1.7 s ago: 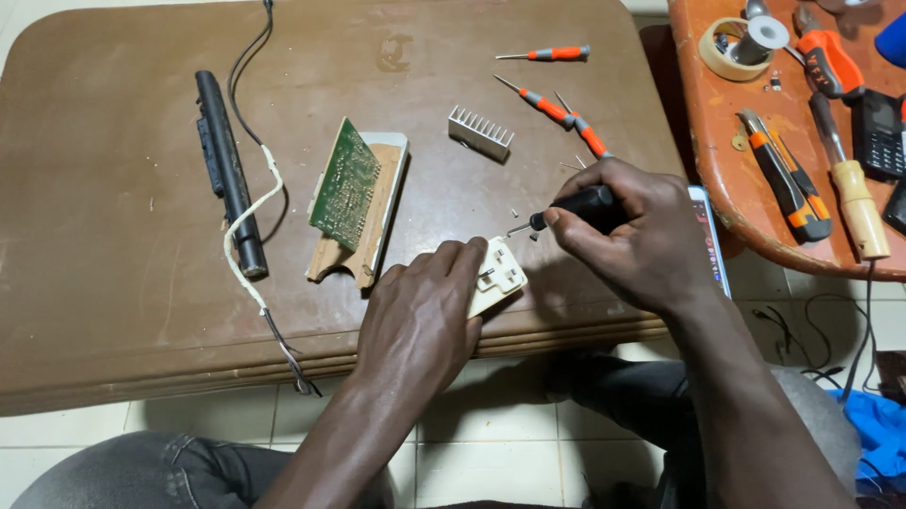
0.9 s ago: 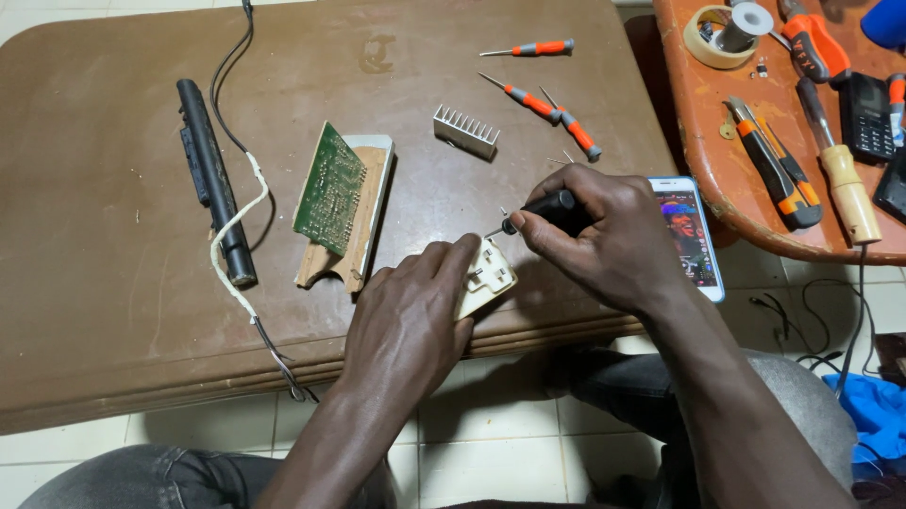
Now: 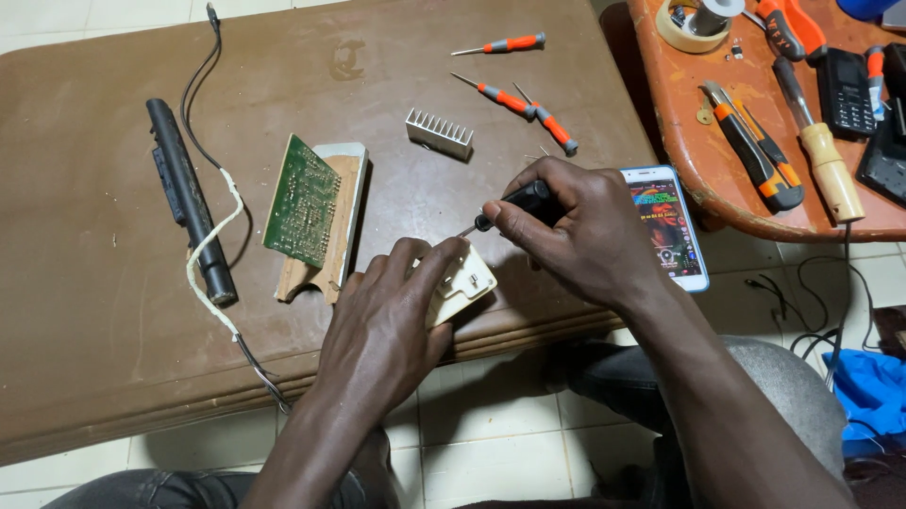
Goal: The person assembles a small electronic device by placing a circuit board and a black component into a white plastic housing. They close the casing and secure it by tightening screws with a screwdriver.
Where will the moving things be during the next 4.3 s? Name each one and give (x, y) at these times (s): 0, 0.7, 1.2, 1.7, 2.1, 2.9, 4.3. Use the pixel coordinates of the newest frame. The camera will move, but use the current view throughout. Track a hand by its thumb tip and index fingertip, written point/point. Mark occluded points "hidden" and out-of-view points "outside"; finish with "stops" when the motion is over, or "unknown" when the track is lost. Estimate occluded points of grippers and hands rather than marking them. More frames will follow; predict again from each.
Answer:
black-handled screwdriver: (512, 205) (524, 205) (523, 204) (523, 202) (521, 197) (521, 203) (513, 226)
right hand: (487, 208)/(505, 217) (501, 202)/(520, 211) (500, 202)/(519, 207) (502, 199)/(518, 208) (507, 180)/(530, 217) (498, 180)/(554, 224) (463, 232)/(517, 223)

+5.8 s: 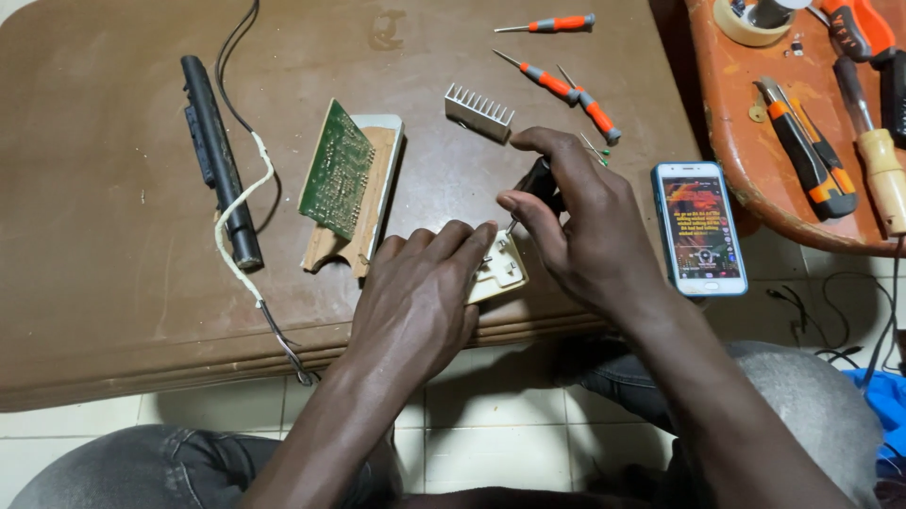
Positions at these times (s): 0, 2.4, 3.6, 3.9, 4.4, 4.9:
cream plastic plug-in device: (490, 273) (383, 285) (477, 266) stops
black-handled screwdriver: (534, 185) (529, 164) (532, 188) (527, 184) (546, 193) (531, 190)
left hand: (466, 311)/(493, 224) outside/(598, 437) (487, 303)/(456, 258) stops
right hand: (507, 191)/(515, 145) (506, 179)/(511, 104) (488, 199)/(517, 170) (496, 189)/(510, 159) (501, 201)/(528, 150) (502, 201)/(519, 145)

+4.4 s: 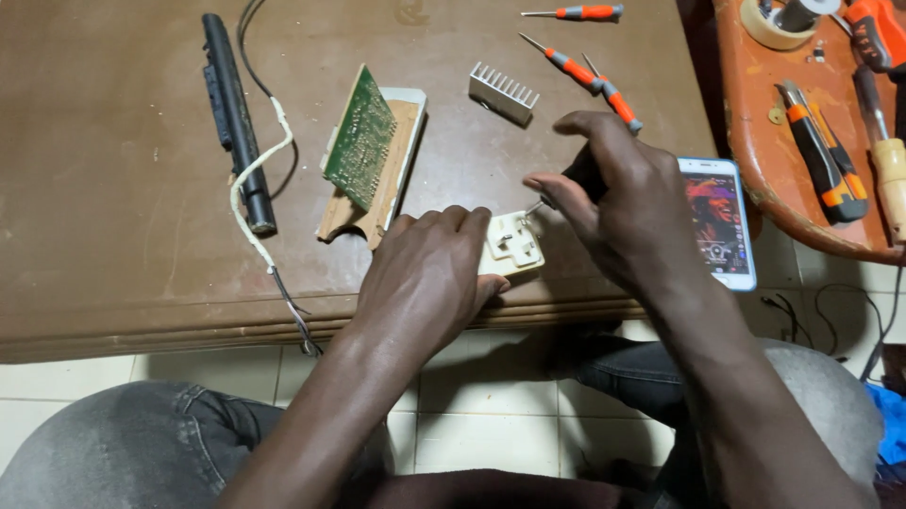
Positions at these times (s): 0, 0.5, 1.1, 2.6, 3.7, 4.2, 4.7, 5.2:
cream plastic plug-in device: (498, 247) (499, 246) (497, 248) (492, 250) (488, 256) (470, 267) (443, 243) (429, 219)
black-handled screwdriver: (575, 177) (560, 172) (566, 167) (542, 171) (529, 153) (585, 171) (578, 140) (556, 137)
left hand: (503, 285)/(477, 236) (502, 286)/(476, 239) (500, 285)/(476, 238) (494, 287)/(471, 244) (490, 290)/(465, 241) (519, 243)/(490, 222) (455, 195)/(451, 190) (479, 213)/(408, 150)
right hand: (528, 182)/(559, 132) (530, 182)/(552, 126) (533, 168)/(558, 125) (511, 178)/(541, 146) (500, 152)/(544, 154) (571, 126)/(572, 156) (590, 111)/(578, 130) (575, 133)/(581, 130)

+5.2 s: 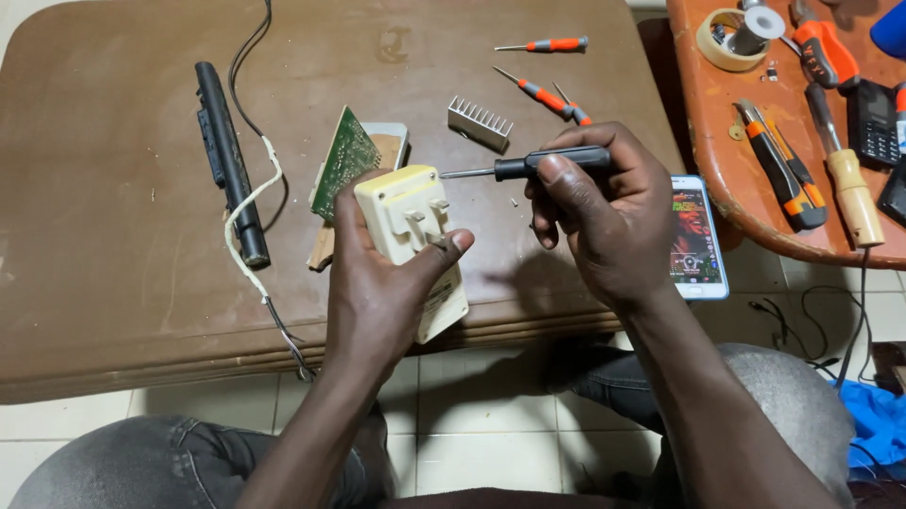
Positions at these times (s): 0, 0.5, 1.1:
cream plastic plug-in device: (415, 247) (413, 242) (374, 270)
black-handled screwdriver: (529, 165) (521, 184) (467, 236)
left hand: (462, 238)/(394, 182) (458, 260)/(410, 152) (418, 274)/(422, 197)
right hand: (547, 161)/(553, 158) (509, 197)/(530, 171) (457, 251)/(470, 233)

